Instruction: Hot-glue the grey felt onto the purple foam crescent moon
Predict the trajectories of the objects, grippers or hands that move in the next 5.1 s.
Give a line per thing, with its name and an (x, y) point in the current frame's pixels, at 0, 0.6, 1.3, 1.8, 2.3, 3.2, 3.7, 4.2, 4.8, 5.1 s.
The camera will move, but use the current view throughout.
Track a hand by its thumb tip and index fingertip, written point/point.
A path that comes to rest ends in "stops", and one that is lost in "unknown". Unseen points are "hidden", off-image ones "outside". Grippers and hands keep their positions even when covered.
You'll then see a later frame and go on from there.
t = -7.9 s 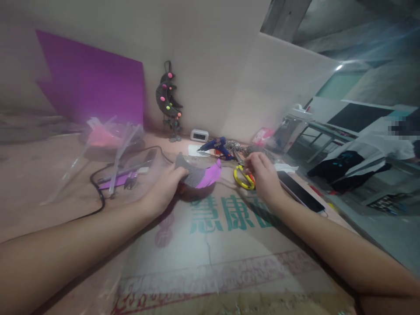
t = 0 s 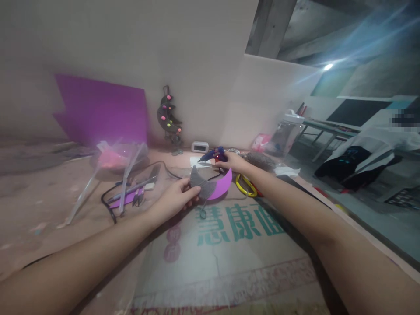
purple foam crescent moon with grey felt: (211, 188) (208, 185) (202, 177) (203, 178) (204, 178) stops
blue hot glue gun: (215, 156) (238, 140) (240, 194) (238, 193) (237, 194) (237, 195) (238, 193) (239, 192) (240, 189) (240, 188)
left hand: (202, 189)/(199, 191) (199, 186)/(195, 188) (196, 182)/(193, 185) (196, 182)/(192, 186) (197, 183)/(195, 187) stops
right hand: (216, 165)/(218, 160) (232, 147)/(229, 148) (233, 201)/(236, 200) (231, 201)/(236, 199) (230, 201)/(237, 200) (230, 201)/(237, 200) (232, 200)/(237, 198) (232, 198)/(238, 197) (234, 194)/(239, 194) (233, 192)/(242, 195)

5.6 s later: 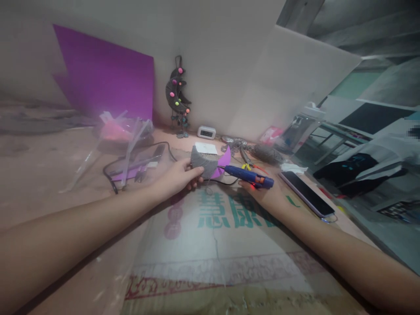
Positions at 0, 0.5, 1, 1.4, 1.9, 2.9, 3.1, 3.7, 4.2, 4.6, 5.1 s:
purple foam crescent moon with grey felt: (211, 167) (212, 168) (215, 173) (216, 172) (214, 169) (199, 155) (208, 138) (188, 133) (201, 153) (210, 167) (209, 173)
blue hot glue gun: (248, 177) (249, 176) (254, 172) (265, 160) (273, 143) (230, 142) (225, 144) stops
left hand: (205, 170)/(201, 173) (205, 170)/(201, 173) (207, 174)/(203, 175) (207, 173)/(204, 174) (209, 171)/(201, 173) (199, 161)/(198, 169) (205, 146)/(203, 153) (190, 145)/(187, 150) unknown
right hand: (239, 181)/(249, 183) (240, 179)/(249, 181) (245, 177)/(249, 178) (258, 162)/(251, 171) (264, 147)/(261, 149) (244, 139)/(237, 141) (231, 152)/(221, 145) (207, 207)/(203, 195) (239, 169)/(222, 166) (215, 189)/(212, 188) (212, 204)/(212, 206)

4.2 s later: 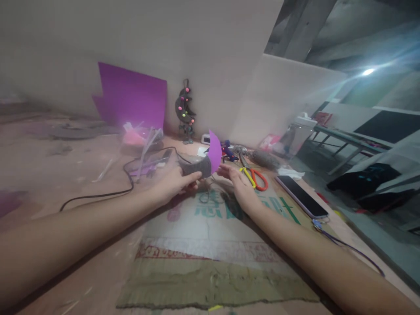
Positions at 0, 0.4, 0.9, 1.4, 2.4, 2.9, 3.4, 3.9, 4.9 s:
purple foam crescent moon with grey felt: (200, 155) (207, 167) (207, 172) (207, 173) (207, 184) (211, 186) (212, 187) (214, 182) (217, 182)
right hand: (230, 168)/(218, 167) (211, 185)/(209, 185) (207, 197)/(208, 199) (203, 205)/(204, 208) (220, 178)/(220, 187) (222, 174)/(221, 182) (223, 171)/(223, 180) (244, 179)/(244, 185) (237, 166)/(231, 164)

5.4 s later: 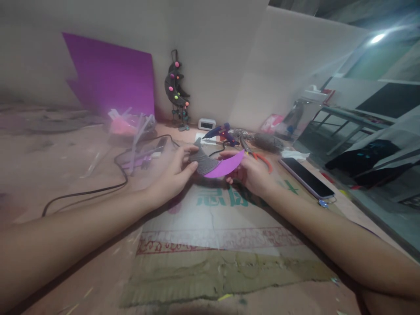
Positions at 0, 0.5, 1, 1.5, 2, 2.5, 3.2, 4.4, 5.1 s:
purple foam crescent moon with grey felt: (215, 167) (209, 180) (209, 181) (207, 174) (214, 157) (212, 160) (212, 160) (211, 170) (213, 168)
left hand: (198, 163)/(199, 152) (198, 165)/(202, 158) (199, 167)/(202, 162) (199, 163)/(197, 161) (206, 169)/(209, 163) (204, 167)/(204, 174) (202, 167)/(206, 175) (203, 165)/(199, 174) (203, 165)/(207, 174)
right hand: (233, 160)/(222, 155) (221, 176)/(216, 169) (217, 179)/(219, 176) (218, 174)/(222, 179) (226, 166)/(229, 175) (224, 169)/(225, 176) (223, 170)/(225, 177) (218, 176)/(217, 175) (220, 173)/(220, 176)

